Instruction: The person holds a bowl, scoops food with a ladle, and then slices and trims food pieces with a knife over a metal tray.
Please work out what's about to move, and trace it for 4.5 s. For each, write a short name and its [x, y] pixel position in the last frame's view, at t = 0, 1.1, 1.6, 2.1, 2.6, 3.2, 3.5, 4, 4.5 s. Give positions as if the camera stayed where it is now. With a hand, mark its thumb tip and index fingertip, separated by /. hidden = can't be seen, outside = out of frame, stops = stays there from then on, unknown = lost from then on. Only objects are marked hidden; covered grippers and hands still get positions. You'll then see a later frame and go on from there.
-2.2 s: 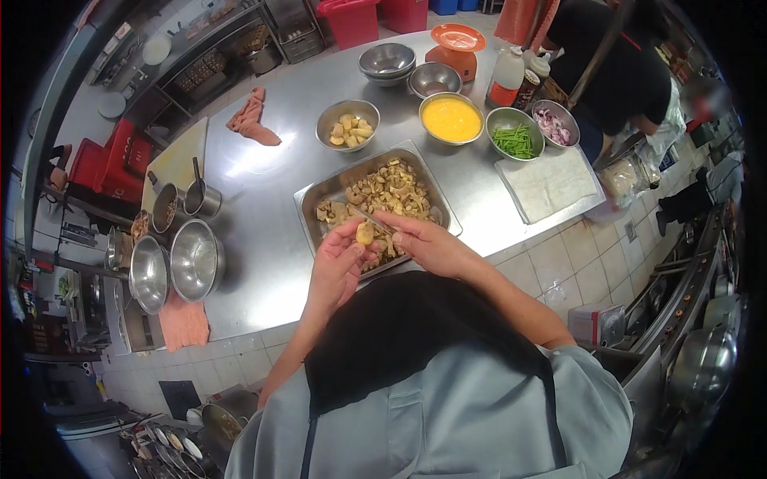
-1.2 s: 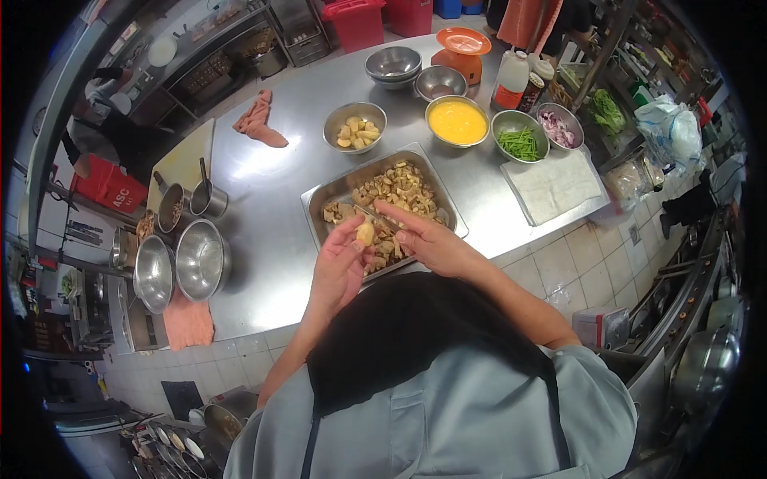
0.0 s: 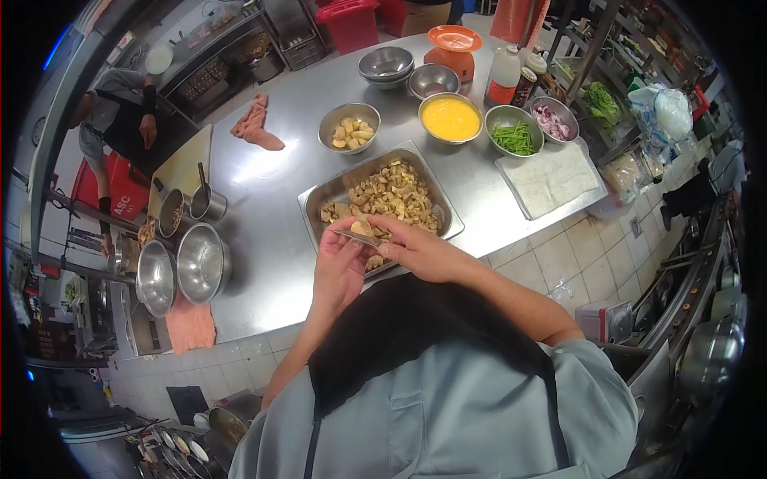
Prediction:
small metal knife: [362, 237] [358, 241] [370, 226] [370, 230] [369, 224] [351, 227] [350, 234] [360, 223] [367, 217]
left hand: [356, 239]/[352, 219] [355, 243]/[353, 224] [355, 244]/[354, 231] [353, 245]/[352, 234] [367, 244]/[361, 229] [340, 236]/[342, 221] stops
right hand: [382, 249]/[371, 218] [377, 251]/[361, 227] [385, 240]/[370, 228] [385, 245]/[373, 227] [375, 240]/[365, 217] [370, 237]/[361, 216] [369, 244]/[356, 221] [374, 235]/[363, 219] [379, 232]/[367, 219]

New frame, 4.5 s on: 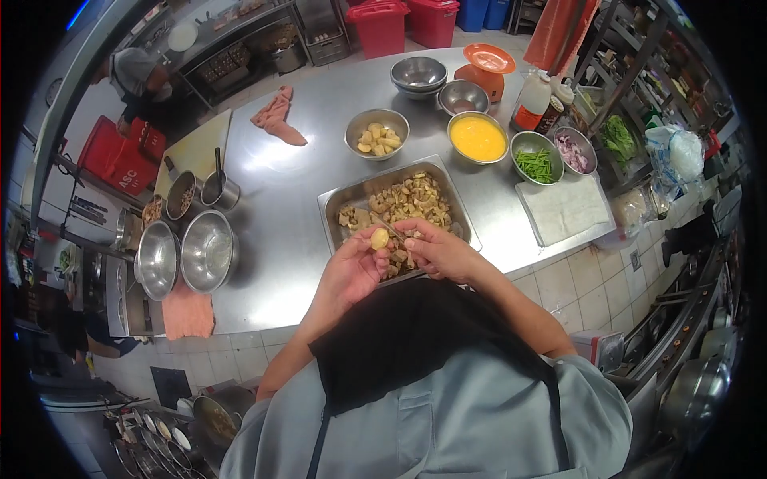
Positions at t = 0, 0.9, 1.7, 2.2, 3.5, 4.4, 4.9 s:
small metal knife: [394, 229] hidden [442, 206] [433, 211] [424, 238] [433, 219] [426, 240]
left hand: [369, 243]/[382, 227] [360, 207]/[362, 202] [403, 261]/[396, 250] [413, 236]/[418, 224] [421, 244]/[407, 232] [416, 245]/[407, 231] [424, 244]/[412, 231]
right hand: [406, 245]/[394, 230] [453, 243]/[445, 213] [458, 222]/[446, 219] [455, 219]/[432, 216] [447, 242]/[431, 234] [451, 227]/[425, 211] [450, 239]/[428, 231]

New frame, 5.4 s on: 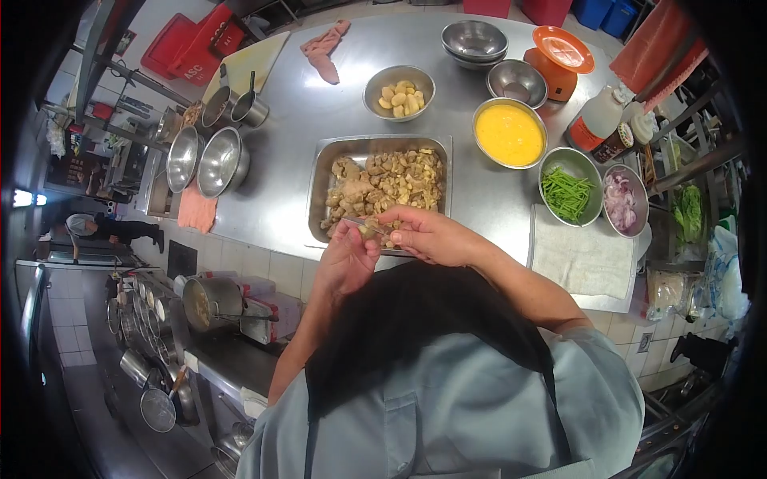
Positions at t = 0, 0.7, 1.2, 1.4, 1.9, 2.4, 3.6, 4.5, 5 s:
small metal knife: [374, 230] [415, 210] [369, 217] [362, 223] [365, 232] [381, 212] [369, 222] [384, 218] [374, 228]
ginger piece with skin: [370, 229] [359, 217] [365, 219] [369, 218] [369, 224] [364, 219] [376, 218] [376, 221] [379, 236]
left hand: [354, 228]/[355, 218] [349, 222]/[352, 206] [352, 222]/[353, 206] [360, 226]/[357, 208] [360, 232]/[358, 215] [354, 224]/[360, 206] [370, 226]/[366, 210] [365, 226]/[369, 206] [366, 233]/[365, 226]
right hand: [392, 238]/[377, 227] [410, 219]/[398, 194] [388, 230]/[377, 211] [383, 234]/[374, 212] [387, 239]/[375, 218] [396, 224]/[384, 202] [389, 233]/[384, 215] [399, 229]/[388, 211] [393, 241]/[382, 229]

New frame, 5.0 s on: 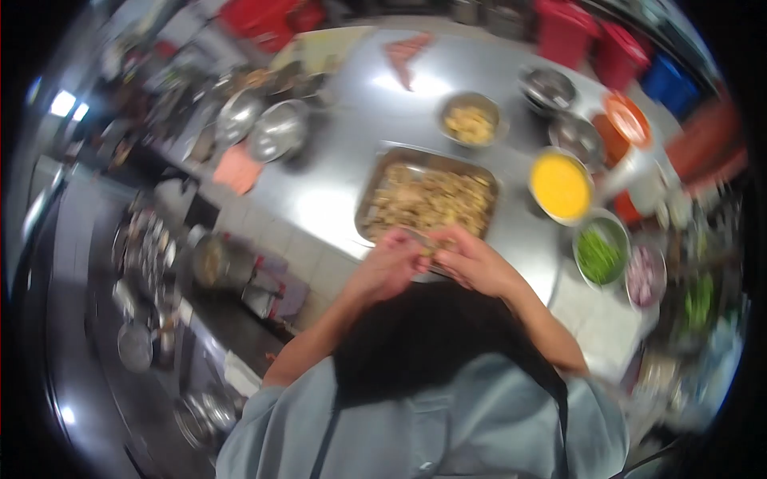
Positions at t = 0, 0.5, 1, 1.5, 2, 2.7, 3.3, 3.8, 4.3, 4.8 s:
small metal knife: [423, 239] [438, 239] [449, 239] [409, 234] [407, 237] [435, 232] [409, 234] [429, 220] [409, 239] [421, 231]
ginger piece with skin: [424, 249] [415, 244] [404, 229] [415, 231] [413, 234] [409, 232] [413, 239] [409, 231] [415, 230] [416, 240]
left hand: [413, 243]/[414, 236] [405, 243]/[412, 236] [399, 235]/[402, 217] [410, 239]/[405, 219] [412, 248]/[404, 224] [407, 239]/[400, 219] [415, 242]/[406, 225] [407, 237]/[408, 220] [412, 241]/[404, 223] [412, 246]/[411, 231]
right hand: [438, 257]/[430, 243] [450, 249]/[442, 234] [447, 236]/[436, 227] [429, 250]/[424, 227] [423, 253]/[423, 233] [440, 240]/[430, 231] [425, 248]/[419, 233] [445, 243]/[432, 214] [429, 253]/[427, 226] [431, 248]/[425, 228]

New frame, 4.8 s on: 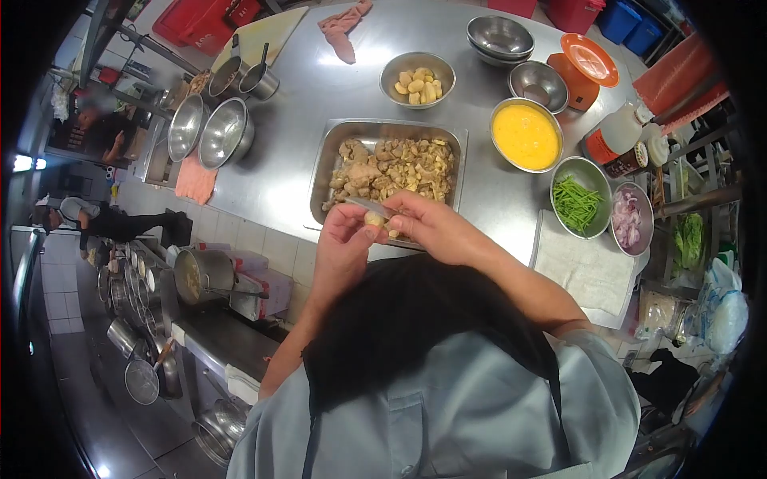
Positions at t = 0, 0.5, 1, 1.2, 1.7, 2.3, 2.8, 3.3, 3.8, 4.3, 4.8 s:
small metal knife: [376, 208] [366, 216] [383, 210] [369, 218] [391, 206] [378, 199] [415, 197] [379, 193] [374, 164] [387, 178] [353, 172]
ginger piece with skin: [374, 219] [372, 209] [370, 213] [377, 210] [379, 215] [379, 210] [377, 191] [361, 199] [353, 196] [361, 181] [352, 178]
left hand: [370, 226]/[367, 210] [366, 218]/[360, 203] [366, 220]/[365, 201] [369, 217]/[368, 200] [370, 218]/[373, 202] [375, 211]/[377, 193] [365, 199]/[380, 174] [352, 204]/[366, 184] [344, 201]/[358, 178] [350, 187]/[364, 165] [344, 184]/[356, 162]
right hand: [390, 225]/[382, 204] [387, 232]/[381, 208] [397, 222]/[384, 209] [391, 231]/[382, 210] [403, 220]/[390, 213] [394, 217]/[388, 202] [405, 218]/[412, 178] [386, 216]/[389, 173] [373, 191]/[370, 176] [390, 197]/[380, 183] [363, 209]/[370, 181]

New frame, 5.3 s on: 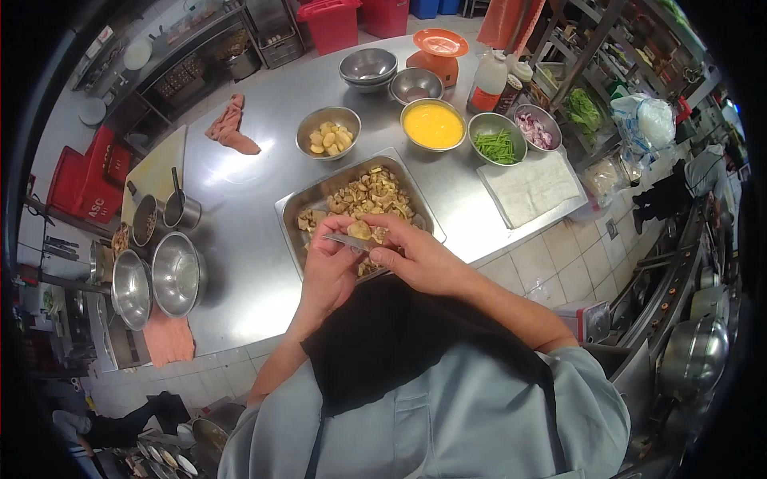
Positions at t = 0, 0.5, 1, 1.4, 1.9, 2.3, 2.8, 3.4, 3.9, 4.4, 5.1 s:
small metal knife: [352, 241] [356, 241] [357, 226] [362, 235] [368, 219] [348, 244] [352, 243] [357, 211] [354, 238] [370, 222] [360, 235]
ginger piece with skin: [360, 231] [355, 246] [350, 236] [353, 240] [355, 232] [357, 229] [361, 235] [363, 232] [363, 230] [360, 233] [357, 244]
left hand: [356, 245]/[349, 223] [351, 251]/[347, 235] [344, 235]/[350, 215] [343, 235]/[348, 216] [346, 229]/[355, 215] [340, 228]/[352, 220] [345, 233]/[354, 225] [355, 237]/[360, 217] [355, 240]/[359, 223] [352, 238]/[352, 226] [352, 245]/[350, 233]
right hand: [376, 255]/[367, 219] [377, 256]/[360, 238] [381, 245]/[365, 221] [385, 250]/[377, 232] [391, 236]/[381, 225] [375, 254]/[366, 216] [378, 249]/[368, 227] [388, 239]/[372, 203] [377, 250]/[368, 224] [383, 239]/[374, 229] [381, 247]/[368, 232]

